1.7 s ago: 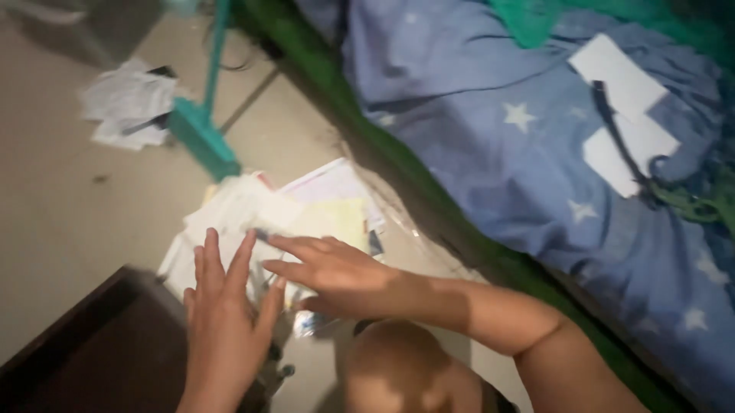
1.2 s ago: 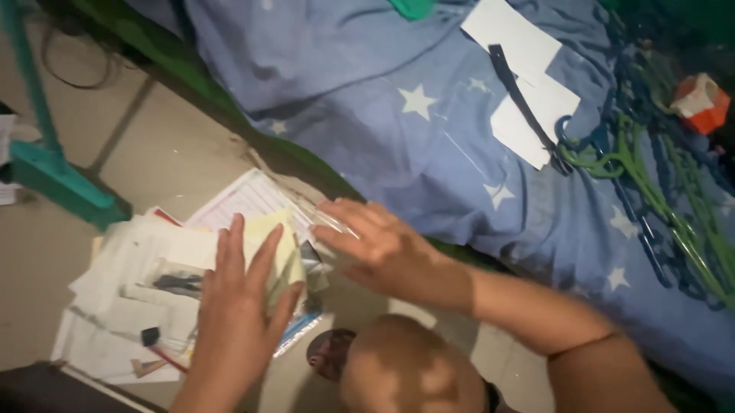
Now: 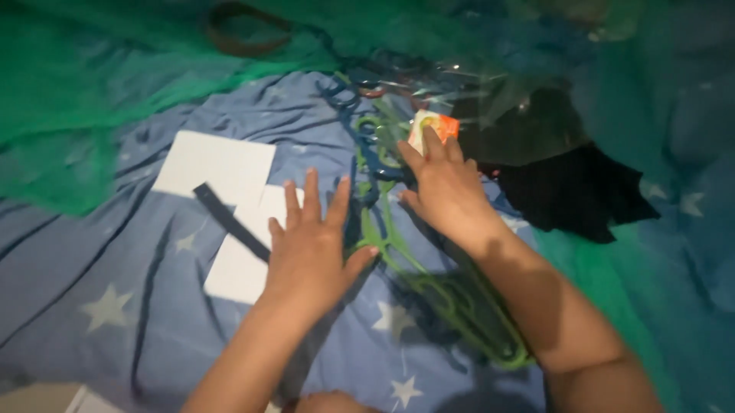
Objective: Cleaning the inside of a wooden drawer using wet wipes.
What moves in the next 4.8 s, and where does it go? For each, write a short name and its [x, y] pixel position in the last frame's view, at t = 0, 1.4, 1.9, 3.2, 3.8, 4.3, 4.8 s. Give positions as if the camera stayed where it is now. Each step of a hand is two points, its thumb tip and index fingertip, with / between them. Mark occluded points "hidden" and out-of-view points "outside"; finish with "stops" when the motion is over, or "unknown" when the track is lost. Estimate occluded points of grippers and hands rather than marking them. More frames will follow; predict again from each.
orange and white wet wipes pack: [434, 131] outside outside hidden hidden outside outside
left hand: [374, 255]/[345, 176] outside outside unknown
right hand: [400, 200]/[400, 142] outside outside unknown

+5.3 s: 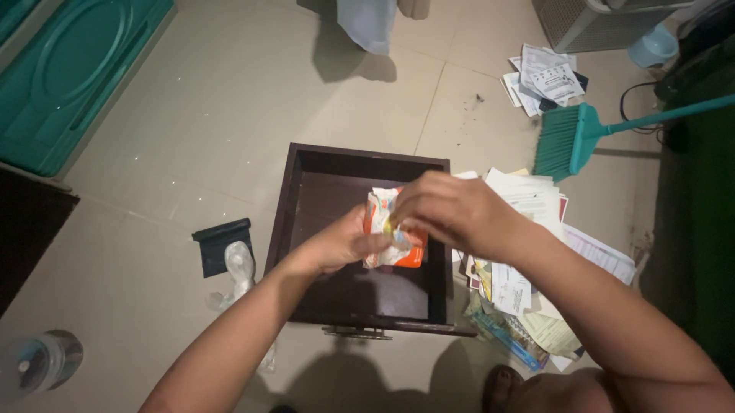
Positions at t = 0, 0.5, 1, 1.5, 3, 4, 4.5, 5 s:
orange and white wet wipes pack: [393, 228] [382, 208] [373, 193] [376, 189] [360, 190] [370, 195] [390, 198] [498, 225]
white wet wipe: hidden hidden hidden hidden [429, 168] [439, 223] [457, 232] [542, 253]
left hand: [386, 232]/[409, 216] [379, 207]/[396, 186] [369, 175]/[381, 159] [376, 172]/[387, 159] [346, 176]/[366, 170] [381, 215]/[367, 154] [400, 224]/[366, 157] [503, 223]/[500, 216]
right hand: [406, 227]/[403, 218] [417, 204]/[414, 183] [404, 210]/[390, 198] [401, 213]/[393, 197] [453, 135]/[438, 138] [391, 194]/[391, 197] [409, 210]/[403, 206] [522, 240]/[512, 229]

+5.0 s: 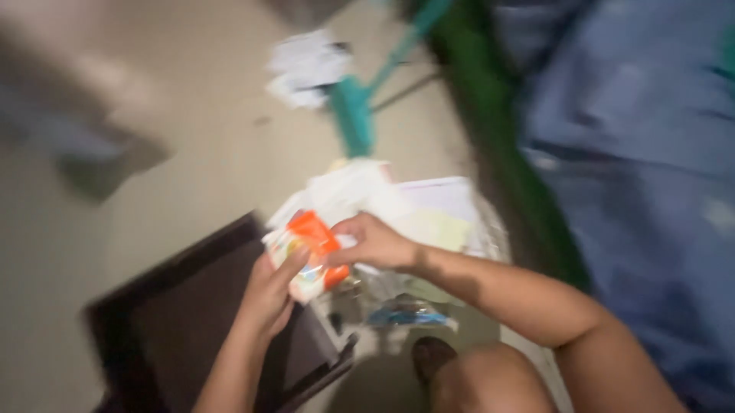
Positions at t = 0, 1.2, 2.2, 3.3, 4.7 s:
white wet wipe: [354, 255] [375, 215] [165, 307] [157, 332] [249, 284]
dark brown wooden drawer: [212, 333] [212, 333] [212, 333] [212, 333] [250, 310]
left hand: [308, 252]/[315, 235] [369, 225]/[359, 215] [97, 355]/[115, 349] [93, 356]/[113, 349] [181, 385]/[146, 371]
right hand: [326, 260]/[321, 249] [387, 217]/[374, 201] [190, 238]/[196, 240] [171, 278]/[171, 288] [257, 282]/[241, 276]

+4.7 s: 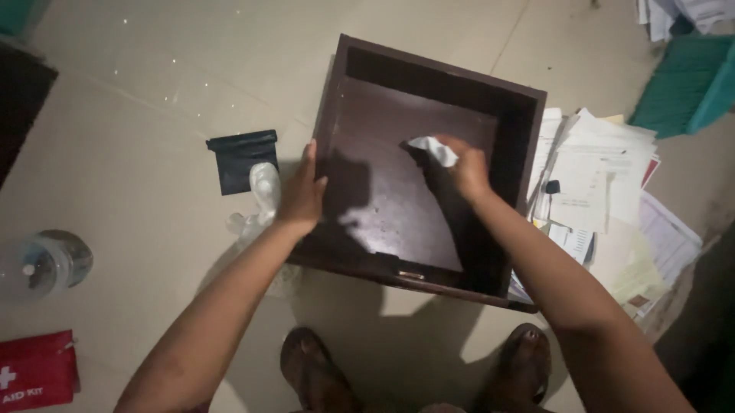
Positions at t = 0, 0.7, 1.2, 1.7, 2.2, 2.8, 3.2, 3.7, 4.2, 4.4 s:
white wet wipe: [434, 150] [365, 237] [349, 211] [351, 231] [425, 151] [465, 127] [479, 151] [406, 221] [410, 207] [405, 206]
dark brown wooden drawer: [419, 174] [417, 170] [417, 177] [415, 174] [417, 172] [419, 170] [420, 164] [419, 157] [424, 168] [422, 169]
right hand: [442, 155]/[435, 137] [382, 255]/[356, 227] [358, 232]/[336, 202] [377, 208]/[354, 211] [419, 185]/[417, 153] [443, 147]/[464, 119] [458, 173]/[478, 154] [413, 210]/[407, 212] [426, 208]/[420, 188] [418, 222]/[389, 205]

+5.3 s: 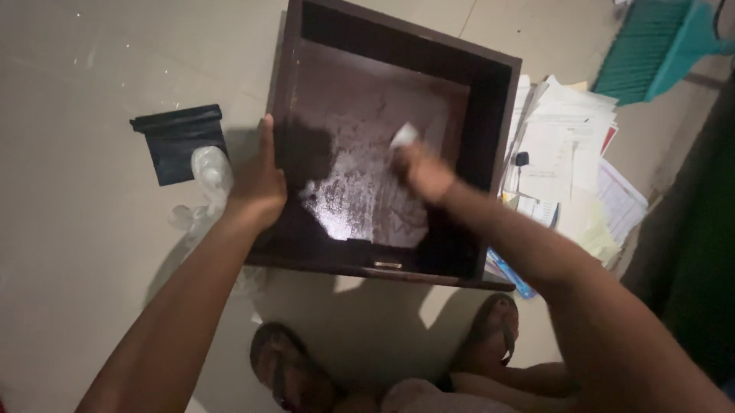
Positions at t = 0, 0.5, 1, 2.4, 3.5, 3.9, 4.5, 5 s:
white wet wipe: [403, 139] [401, 217] [319, 150] [351, 163] [341, 206] [317, 73] [321, 113] [330, 88]
left hand: [279, 176]/[259, 119] [275, 174]/[252, 120] [289, 179]/[259, 114] [275, 170]/[262, 114] [283, 169]/[259, 109] [288, 167]/[264, 113] [295, 171]/[267, 112] [297, 169]/[272, 106]
right hand: [406, 172]/[392, 157] [411, 227]/[388, 219] [315, 176]/[303, 168] [358, 180]/[354, 173] [355, 215]/[335, 210] [325, 94]/[302, 88] [313, 142]/[295, 136] [336, 115]/[320, 122]

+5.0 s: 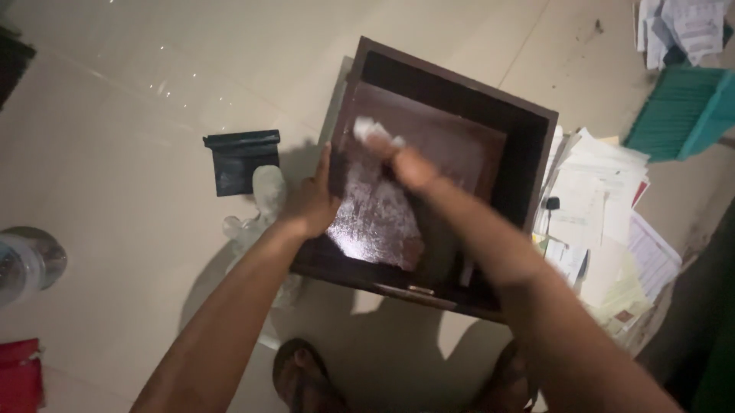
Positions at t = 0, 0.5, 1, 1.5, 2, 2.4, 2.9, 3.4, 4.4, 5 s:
white wet wipe: [373, 132] [418, 142] [426, 206] [435, 272] [478, 194] [511, 133] [513, 206] [541, 134] [556, 114] [542, 123]
left hand: [338, 202]/[323, 145] [339, 205]/[325, 150] [332, 200]/[319, 143] [337, 190]/[318, 139] [327, 183]/[316, 136] [329, 189]/[317, 141] [322, 190]/[312, 141] [317, 193]/[308, 141] [325, 197]/[316, 147] [325, 200]/[313, 149]
right hand: [376, 156]/[360, 161] [412, 165]/[402, 166] [346, 239]/[325, 228] [439, 281]/[422, 268] [476, 280]/[478, 286] [505, 157]/[504, 149] [536, 251]/[508, 225] [564, 149]/[539, 126] [536, 117]/[533, 98] [550, 129]/[560, 108]

